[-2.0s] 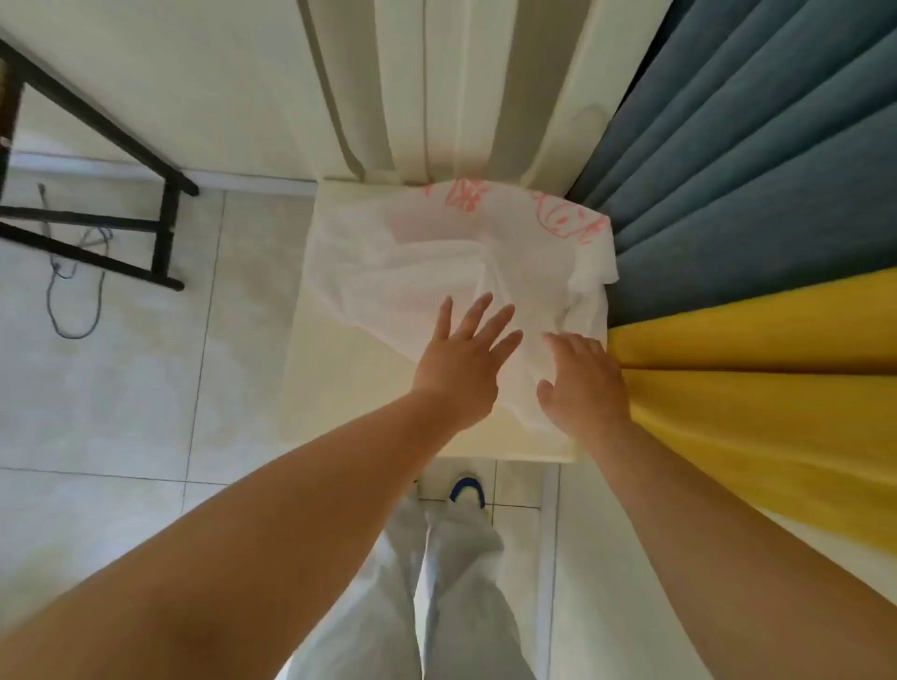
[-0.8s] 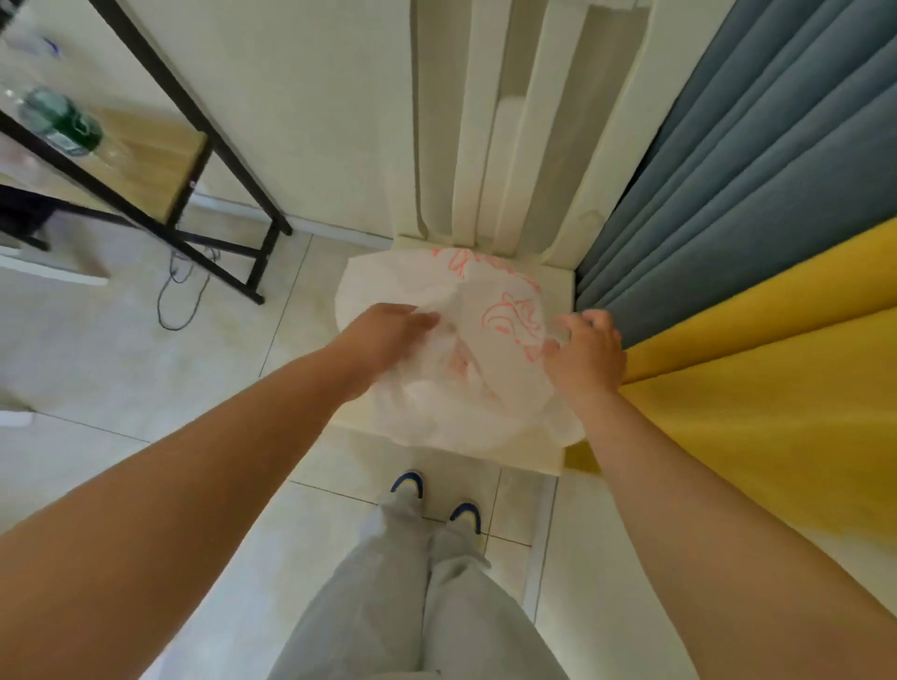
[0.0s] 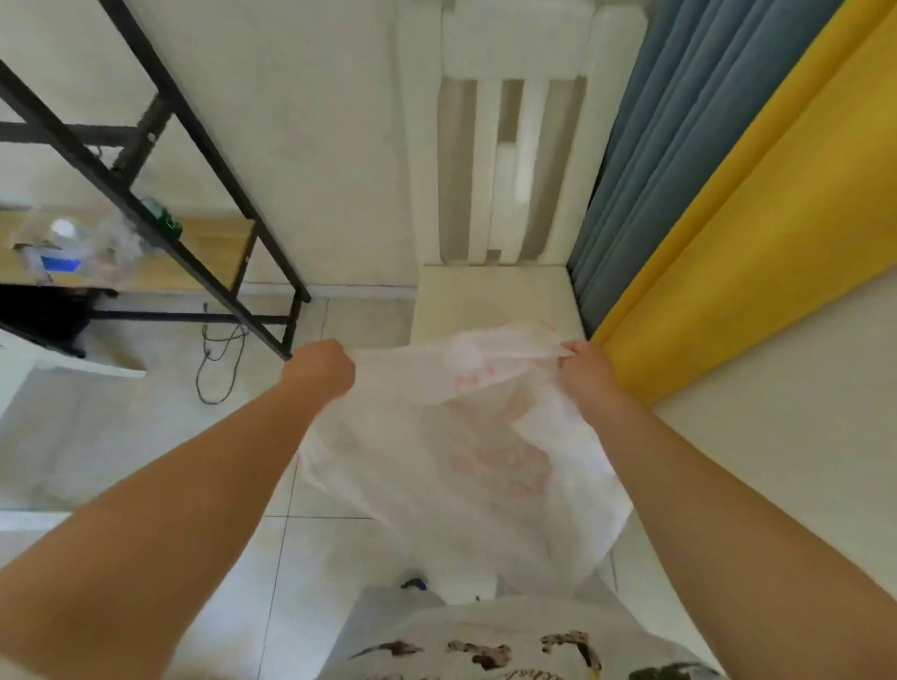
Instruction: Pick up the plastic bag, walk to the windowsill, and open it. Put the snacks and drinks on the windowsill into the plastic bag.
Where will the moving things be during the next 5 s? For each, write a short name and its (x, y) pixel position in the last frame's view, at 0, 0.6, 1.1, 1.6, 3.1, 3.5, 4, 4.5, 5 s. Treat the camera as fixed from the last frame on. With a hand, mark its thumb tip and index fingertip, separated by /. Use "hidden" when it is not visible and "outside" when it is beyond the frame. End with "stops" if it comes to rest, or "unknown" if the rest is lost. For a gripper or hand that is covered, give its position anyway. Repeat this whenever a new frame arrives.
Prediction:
white plastic bag with red print: (469, 449) outside outside hidden hidden hidden hidden hidden hidden
left hand: (339, 359)/(337, 355) (585, 658)/(574, 640) outside unknown
right hand: (559, 357)/(556, 346) outside outside unknown

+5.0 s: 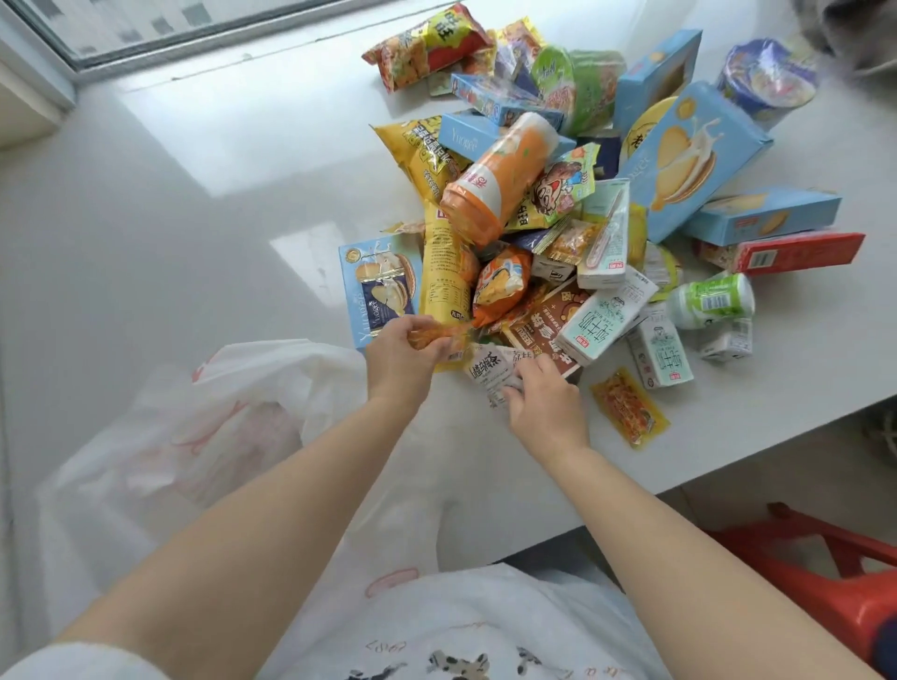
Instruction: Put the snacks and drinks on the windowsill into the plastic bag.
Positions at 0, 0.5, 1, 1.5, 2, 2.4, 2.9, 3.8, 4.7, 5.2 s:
white tea sachet with black lettering: (496, 373) (600, 328) (582, 312) (550, 260) (538, 276) (602, 288) (626, 297) (590, 310) (347, 458) (346, 454)
small yellow snack packet: (440, 341) (537, 338) (475, 280) (477, 268) (464, 269) (477, 299) (544, 256) (475, 252) (258, 497) (291, 465)
left hand: (453, 335)/(440, 323) (549, 346)/(545, 343) (481, 284)/(452, 275) (460, 267)/(459, 252) (436, 264)/(452, 253) (470, 289)/(451, 274) (571, 240)/(535, 241) (486, 265)/(474, 264) (241, 513)/(194, 457) (257, 452)/(240, 421)
right hand: (506, 381)/(518, 372) (612, 328)/(629, 323) (589, 309)/(608, 280) (550, 240)/(561, 228) (540, 256)/(557, 259) (610, 274)/(622, 270) (634, 285)/(642, 289) (595, 299)/(600, 292) (340, 448)/(352, 424) (364, 426)/(358, 410)

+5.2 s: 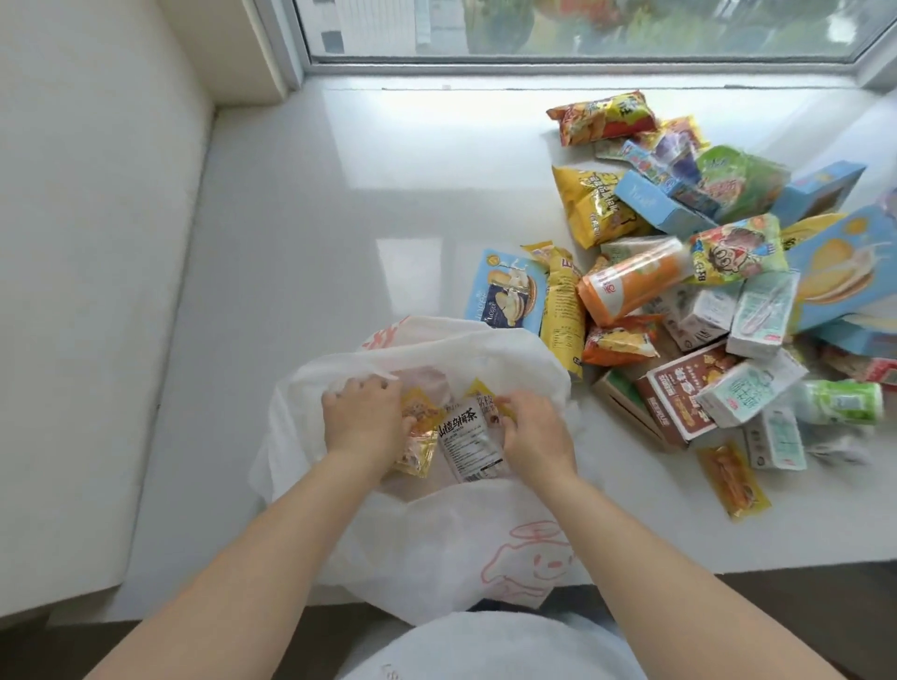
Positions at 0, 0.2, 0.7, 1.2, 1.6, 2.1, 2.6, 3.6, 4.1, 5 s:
small yellow snack packet: (418, 432) (418, 426) (419, 411) stops
yellow packet of orange snack: (733, 480) (733, 480) (725, 468) (732, 494) (757, 449) (801, 341) (772, 361) (702, 242) (691, 236) (688, 237)
green and white gum bottle: (841, 402) (841, 402) (841, 402) (841, 402) (814, 400) (839, 393) outside (758, 251) (744, 255) (777, 248)
green cartoon snack bag: (737, 250) (737, 250) (737, 250) (737, 250) (737, 250) (737, 250) (737, 250) (751, 257) (728, 263) (720, 257)
left hand: (413, 408)/(399, 378) (503, 389)/(494, 368) (705, 473)/(690, 448) (733, 478)/(742, 466) (782, 453)/(765, 456) (852, 346)/(844, 351) (815, 364)/(782, 358) (749, 229)/(714, 234) (743, 233)/(669, 216) (739, 234)/(685, 223)
right hand: (506, 415)/(499, 400) (549, 408)/(536, 395) (763, 485)/(749, 472) (819, 505)/(801, 493) (840, 414)/(828, 370) (862, 415)/(863, 361) outside (765, 240)/(753, 253) (739, 254)/(735, 270) (762, 242)/(763, 257)

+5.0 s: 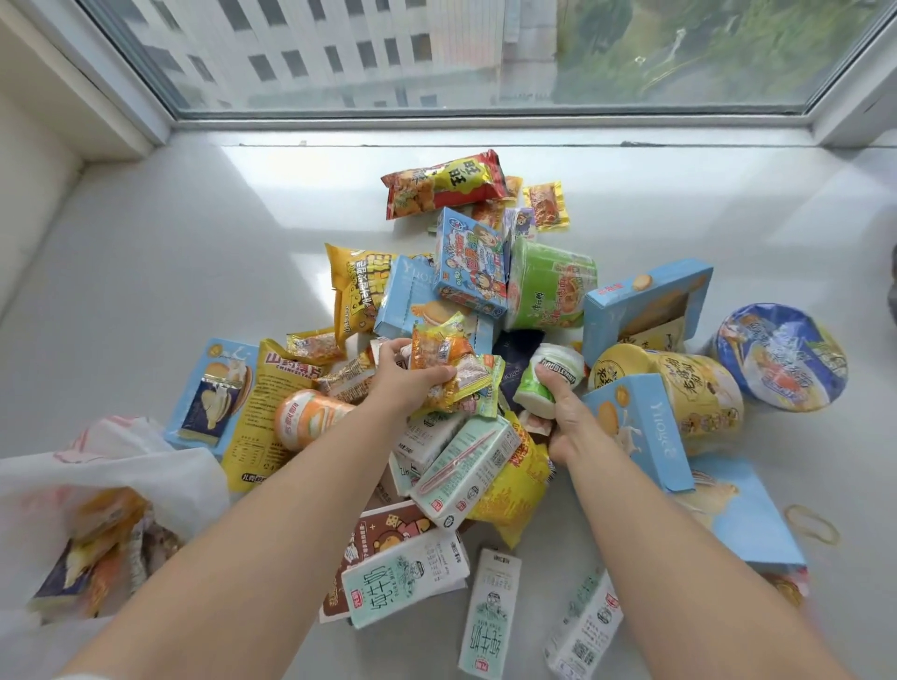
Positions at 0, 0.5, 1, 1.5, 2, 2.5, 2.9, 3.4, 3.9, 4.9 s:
yellow packet of orange snack: (439, 353) (427, 348) (253, 465) outside (68, 554) hidden hidden hidden hidden hidden
green and white gum bottle: (549, 379) (599, 386) (452, 495) (108, 569) (128, 545) (144, 534) (144, 534) (144, 534) (144, 534) hidden
navy biscuit packet: (212, 405) (212, 405) (212, 405) (212, 405) (212, 405) (212, 405) (212, 405) (221, 391) (238, 314) (311, 341)
orange and white snack packet: (348, 379) (348, 379) (348, 379) (348, 379) (348, 379) (348, 379) (348, 379) (331, 377) (351, 393) (446, 402)
green cartoon snack bag: (474, 381) (458, 370) (323, 449) (72, 551) (74, 529) stops
navy yogurt biscuit packet: hidden (540, 381) (371, 489) (64, 591) hidden hidden hidden hidden hidden hidden
left hand: (458, 368)/(415, 342) (444, 377)/(402, 356) (287, 475)/(252, 455) (18, 590)/outside (76, 578)/(31, 541) (87, 545)/(56, 491) (195, 450)/(185, 414) (228, 413)/(198, 397) (247, 316)/(240, 322) (315, 351)/(305, 334)
right hand: (530, 370)/(527, 388) (569, 385)/(577, 382) (422, 528)/(428, 467) (27, 625)/(128, 554) (97, 576)/(166, 529) (150, 542)/(174, 523) (277, 470)/(285, 459) (328, 380)/(318, 362) (344, 385)/(354, 380) (413, 388)/(445, 379)

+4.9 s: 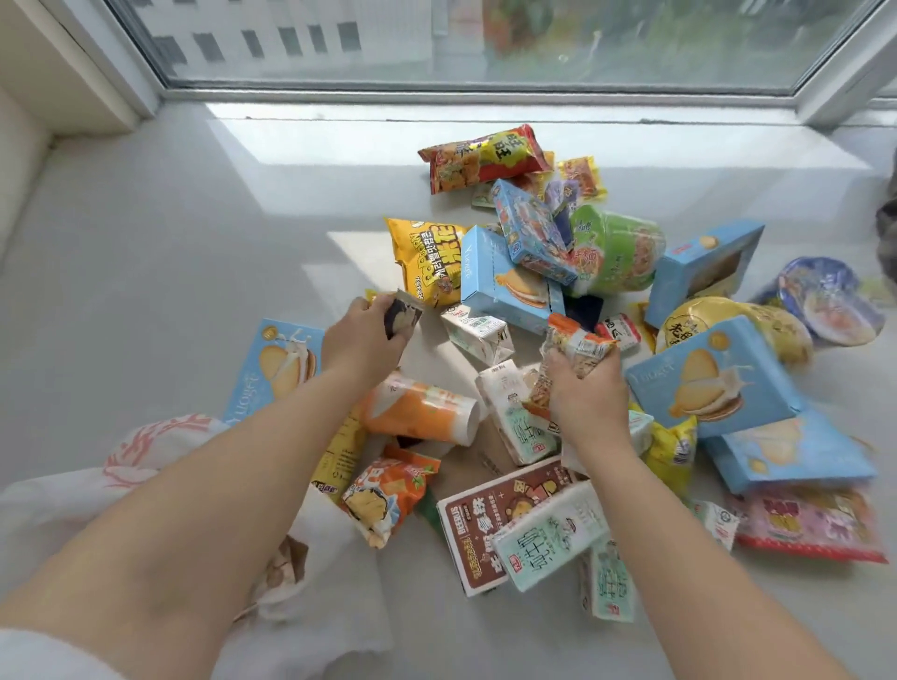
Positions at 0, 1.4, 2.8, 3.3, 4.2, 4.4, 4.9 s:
navy biscuit packet: (401, 314) (433, 410) (612, 313) (618, 304) (570, 328) (450, 391) (105, 590)
orange and white snack packet: (566, 360) (512, 402) (652, 335) (644, 326) (624, 356) (518, 410) (181, 558)
left hand: (411, 323)/(391, 307) (439, 419)/(429, 411) (610, 312)/(589, 317) (617, 310)/(595, 305) (588, 333)/(566, 310) (471, 397)/(417, 343) (121, 590)/(81, 543)
right hand: (555, 345)/(578, 335) (495, 399)/(521, 378) (641, 345)/(666, 318) (639, 342)/(651, 310) (603, 362)/(624, 336) (491, 425)/(516, 384) (127, 613)/(188, 521)

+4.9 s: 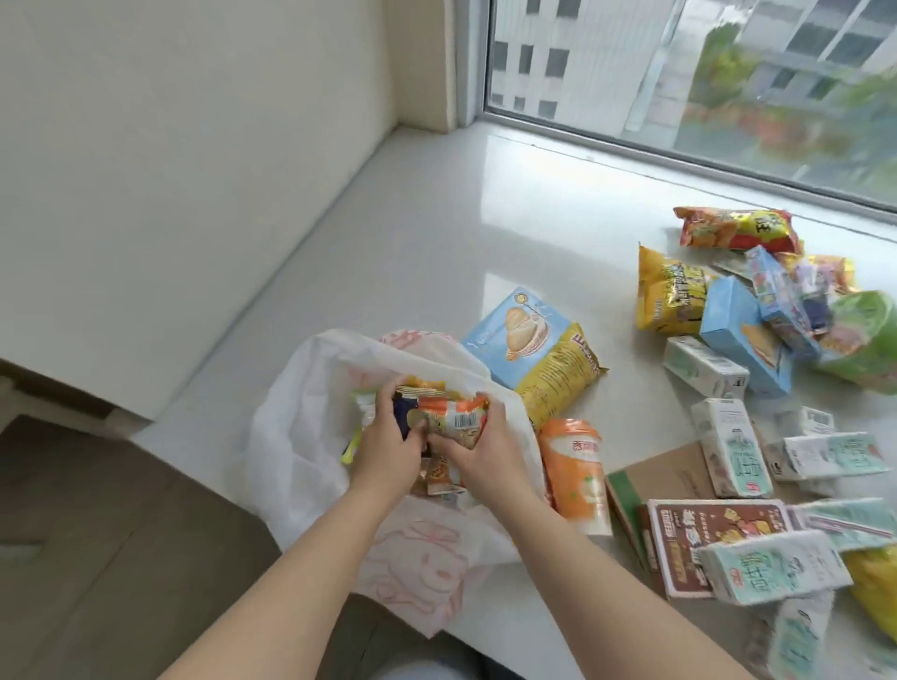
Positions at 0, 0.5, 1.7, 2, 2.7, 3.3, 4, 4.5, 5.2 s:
navy biscuit packet: (409, 414) (406, 433) hidden hidden hidden hidden hidden hidden hidden
orange and white snack packet: (455, 419) (456, 441) hidden hidden hidden hidden hidden hidden hidden
dark navy sachet: hidden hidden hidden hidden (817, 302) (827, 261) (853, 283) (846, 289) (853, 309)
small purple and white pack: (820, 284) (820, 284) (820, 284) (820, 284) (820, 284) (820, 284) (820, 284) (820, 284) (828, 302)
small yellow-edged snack sachet: (835, 275) (835, 275) (835, 275) (835, 275) (835, 275) (829, 292) (852, 312) (848, 321) hidden
small orange-yellow snack sachets: (787, 261) (787, 261) (787, 261) (787, 261) (787, 261) (768, 262) (792, 257) (777, 260) (794, 285)
left hand: (417, 419)/(407, 375) (412, 435)/(404, 383) (822, 331)/(805, 296) (759, 284)/(745, 267) (790, 289)/(768, 277) (779, 257)/(721, 233) (797, 253)/(785, 241) (791, 260)/(786, 236) (803, 289)/(782, 285)
right hand: (429, 433)/(469, 396) (455, 452)/(476, 409) outside (860, 325)/(838, 316) (836, 319)/(832, 320) (841, 254)/(847, 265) (846, 285)/(866, 285) (839, 287)/(854, 295) (840, 313)/(840, 321)

